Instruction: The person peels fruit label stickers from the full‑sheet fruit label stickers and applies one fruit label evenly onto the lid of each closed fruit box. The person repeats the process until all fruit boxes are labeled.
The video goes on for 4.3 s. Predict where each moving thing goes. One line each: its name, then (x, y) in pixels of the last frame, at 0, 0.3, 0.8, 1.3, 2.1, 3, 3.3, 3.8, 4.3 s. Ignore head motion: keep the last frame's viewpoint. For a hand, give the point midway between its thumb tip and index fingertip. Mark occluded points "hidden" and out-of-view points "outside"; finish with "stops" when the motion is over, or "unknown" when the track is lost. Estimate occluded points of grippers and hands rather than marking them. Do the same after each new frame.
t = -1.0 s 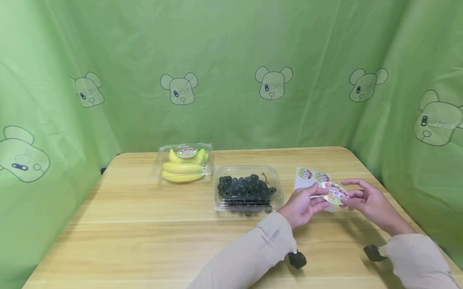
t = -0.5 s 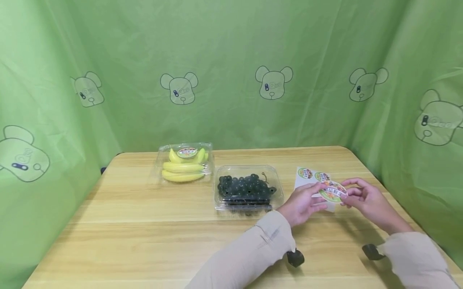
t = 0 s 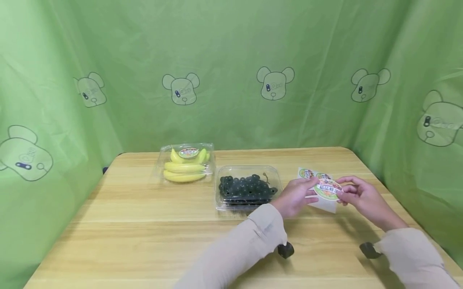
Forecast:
oval fruit label sticker: (328, 189) (323, 185) (314, 179) (301, 175) (287, 172) (275, 170) (272, 171) (267, 172) (262, 173)
left hand: (330, 179) (326, 176) (318, 170) (304, 168) (289, 166) (278, 164) (276, 168) (272, 170) (268, 171)
right hand: (346, 187) (342, 184) (332, 176) (319, 173) (304, 172) (292, 171) (289, 171) (284, 172) (280, 172)

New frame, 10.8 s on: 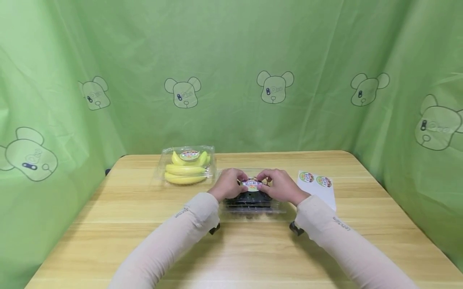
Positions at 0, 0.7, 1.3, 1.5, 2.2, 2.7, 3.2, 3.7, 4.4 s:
left hand: (259, 183) (257, 177) (237, 163) (227, 164) (218, 175) (222, 183) (227, 185) stops
right hand: (267, 183) (269, 179) (284, 166) (293, 166) (305, 173) (298, 181) (293, 184) stops

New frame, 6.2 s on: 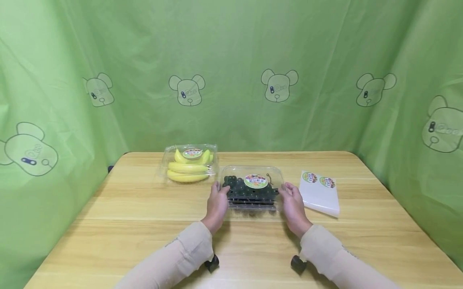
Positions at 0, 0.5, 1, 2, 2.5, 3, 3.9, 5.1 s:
oval fruit label sticker: (255, 181) (255, 176) (257, 171) (257, 159) (259, 155) (258, 153) (257, 154) (258, 157)
clear plastic box of dark grapes: (252, 189) (252, 185) (253, 180) (254, 168) (255, 164) (255, 162) (254, 163) (254, 165)
left hand: (233, 182) (233, 177) (234, 171) (237, 158) (240, 154) (241, 152) (242, 151) (244, 155)
right hand: (295, 185) (295, 179) (295, 174) (295, 161) (296, 158) (294, 156) (293, 155) (292, 159)

